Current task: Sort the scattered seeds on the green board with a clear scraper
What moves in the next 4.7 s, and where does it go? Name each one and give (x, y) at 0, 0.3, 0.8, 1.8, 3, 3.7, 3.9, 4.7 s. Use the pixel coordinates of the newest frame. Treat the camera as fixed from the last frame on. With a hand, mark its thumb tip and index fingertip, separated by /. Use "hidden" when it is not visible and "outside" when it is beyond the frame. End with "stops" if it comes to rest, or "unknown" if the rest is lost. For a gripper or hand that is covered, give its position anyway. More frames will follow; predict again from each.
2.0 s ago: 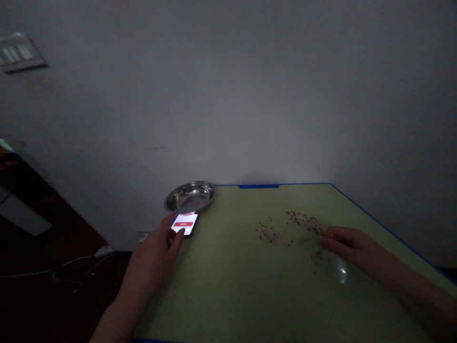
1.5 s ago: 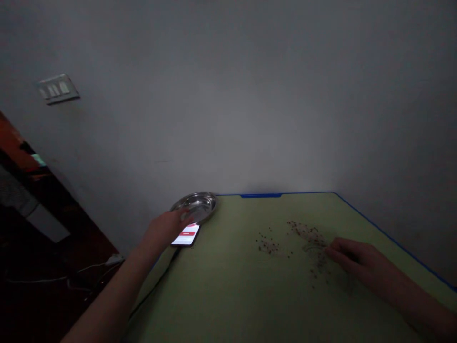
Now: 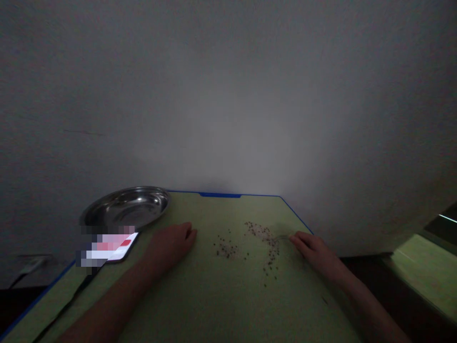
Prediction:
clear plastic protractor: (291, 248) (298, 256) (292, 276) (277, 324) outside (306, 290) (306, 287) (292, 284)
left hand: (194, 231)/(187, 241) (197, 232)/(188, 244) (197, 235)/(188, 245) stops
right hand: (289, 238)/(297, 253) (299, 245)/(306, 261) (292, 264)/(303, 283) (274, 305)/(290, 331) outside (311, 284)/(318, 303) (309, 282)/(313, 294) (299, 282)/(290, 272)

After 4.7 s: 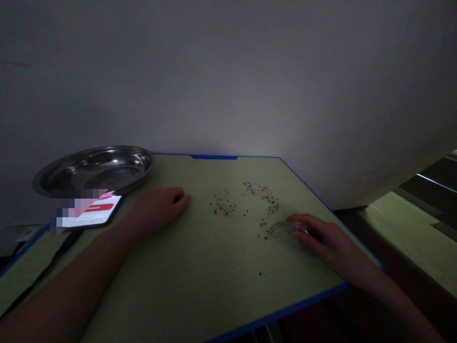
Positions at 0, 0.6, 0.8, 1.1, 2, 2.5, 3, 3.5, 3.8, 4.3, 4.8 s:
clear plastic protractor: (288, 234) (287, 253) (292, 257) (285, 282) (282, 268) (277, 296) (284, 256) (271, 310) (283, 261) (282, 242) (277, 244)
right hand: (296, 232)/(286, 224) (296, 248)/(285, 238) (301, 255)/(287, 242) (300, 276)/(282, 260) (295, 264)/(279, 252) (292, 288)/(275, 273) (291, 248)/(280, 239) (287, 300)/(268, 286) (295, 258)/(281, 249) (292, 238)/(284, 229) (287, 239)/(278, 230)

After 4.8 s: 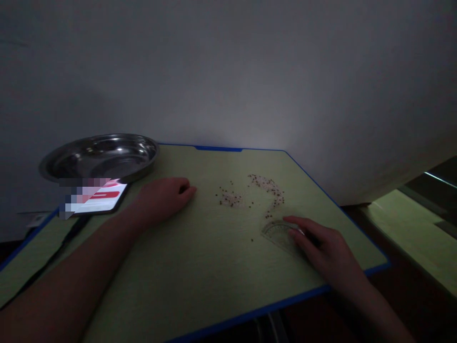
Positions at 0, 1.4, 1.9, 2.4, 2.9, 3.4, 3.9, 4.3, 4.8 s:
clear plastic protractor: (281, 235) (301, 227) (283, 247) (289, 254) (284, 260) (273, 254) (259, 300) (275, 265) (287, 227)
right hand: (292, 231)/(283, 222) (307, 220)/(299, 213) (292, 238)/(281, 230) (303, 250)/(290, 242) (295, 253)/(284, 244) (282, 248)/(271, 238) (273, 291)/(253, 281) (289, 259)/(277, 252) (297, 226)/(290, 216)

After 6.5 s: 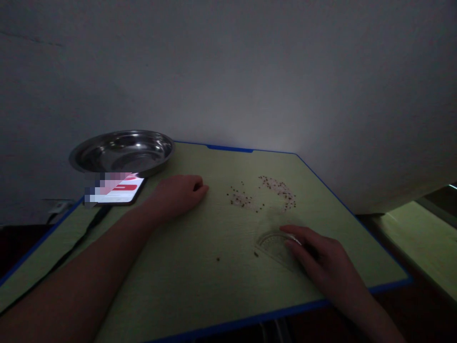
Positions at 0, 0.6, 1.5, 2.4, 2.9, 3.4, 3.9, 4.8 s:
clear plastic protractor: (278, 248) (277, 284) (278, 268) (264, 299) (235, 249) (237, 301) (240, 270) (274, 200)
right hand: (290, 240)/(280, 231) (296, 278)/(281, 267) (295, 263)/(282, 255) (278, 281)/(263, 276) (243, 240)/(233, 232) (244, 284)/(232, 281) (256, 263)/(239, 253) (283, 195)/(278, 191)

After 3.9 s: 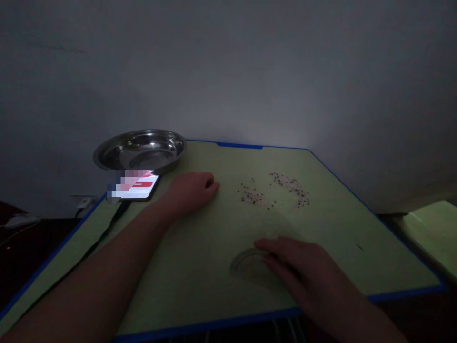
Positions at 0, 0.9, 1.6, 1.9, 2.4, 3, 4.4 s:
clear plastic protractor: (253, 265) (286, 197) (287, 227) (291, 246) (280, 289) (279, 291) (283, 253)
right hand: (270, 259)/(252, 248) (296, 192)/(290, 188) (296, 222)/(285, 219) (302, 238)/(291, 234) (288, 276)/(273, 272) (290, 278)/(271, 270) (297, 244)/(283, 238)

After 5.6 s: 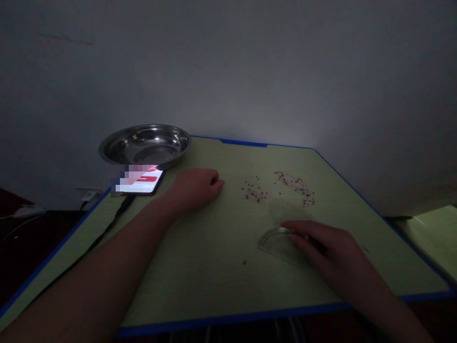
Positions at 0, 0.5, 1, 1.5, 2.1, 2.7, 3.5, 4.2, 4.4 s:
clear plastic protractor: (281, 245) (259, 282) (299, 221) (292, 196) (289, 205) (284, 224) (286, 226) (278, 220) (283, 223)
right hand: (292, 238)/(279, 231) (263, 262)/(249, 258) (308, 214)/(300, 210) (302, 187)/(295, 185) (295, 197)/(287, 195) (296, 215)/(285, 213) (299, 224)/(286, 218) (292, 216)/(282, 210) (297, 221)/(288, 216)

